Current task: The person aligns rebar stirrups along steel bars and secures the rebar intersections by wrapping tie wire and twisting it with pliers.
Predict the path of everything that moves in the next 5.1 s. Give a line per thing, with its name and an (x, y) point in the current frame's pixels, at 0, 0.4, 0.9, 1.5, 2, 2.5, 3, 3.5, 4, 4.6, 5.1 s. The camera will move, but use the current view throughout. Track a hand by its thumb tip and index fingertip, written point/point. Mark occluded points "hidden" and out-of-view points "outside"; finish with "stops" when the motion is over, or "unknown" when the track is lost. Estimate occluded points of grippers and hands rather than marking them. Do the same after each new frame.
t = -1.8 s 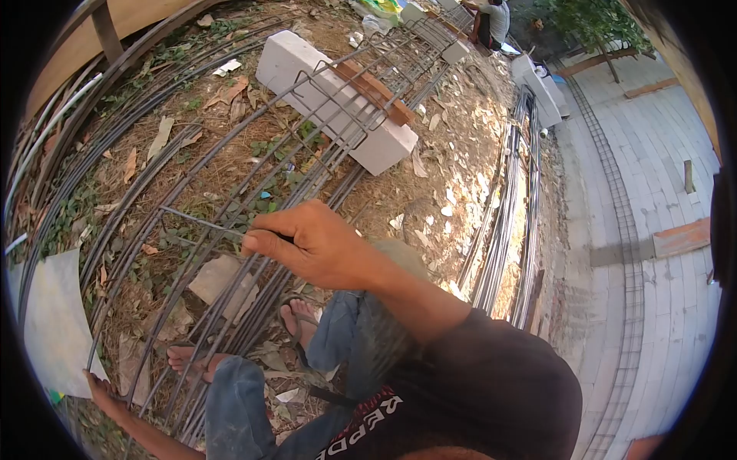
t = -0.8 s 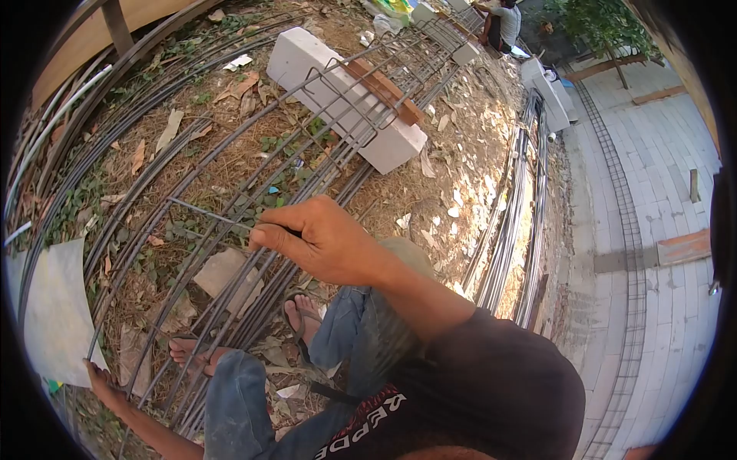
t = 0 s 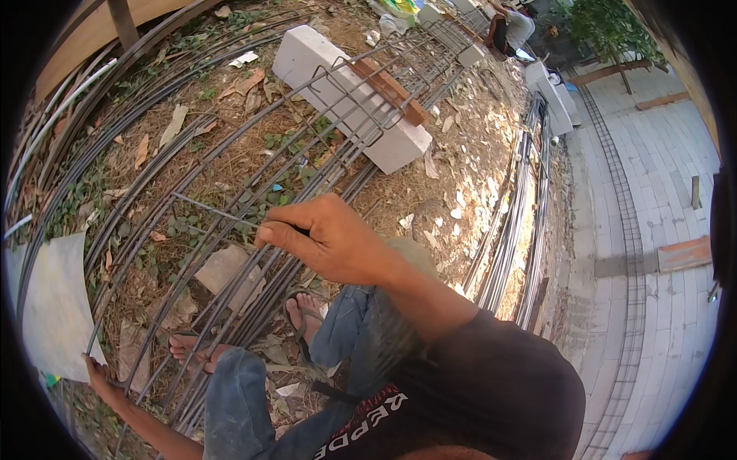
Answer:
long steel rebar cage with stirrups: (268, 184) (269, 183) (268, 184) (268, 183) (270, 181) (277, 177) (288, 172) (285, 173) (287, 174) (242, 229) (239, 226)
left hand: (83, 353)/(95, 362) (83, 353)/(94, 361) (78, 353)/(92, 363) (78, 350)/(92, 370) (79, 352)/(94, 375) (79, 355)/(95, 381) (79, 357)/(95, 380) (79, 356)/(95, 377) (81, 357)/(97, 379) (86, 358)/(103, 371) (86, 361)/(102, 384)

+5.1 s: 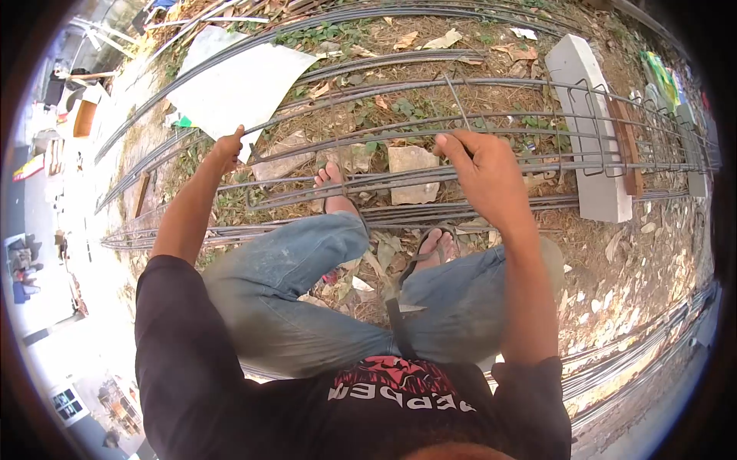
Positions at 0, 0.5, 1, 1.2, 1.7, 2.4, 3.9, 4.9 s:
long steel rebar cage with stirrups: (461, 132) (511, 132) (514, 126) stops
left hand: (243, 125)/(238, 146) (241, 121)/(244, 138) stops
right hand: (442, 138)/(447, 152) (446, 154)/(450, 166) (449, 145)/(453, 159) (447, 142)/(451, 154) (454, 139)/(454, 149) (450, 144)/(456, 157) stops

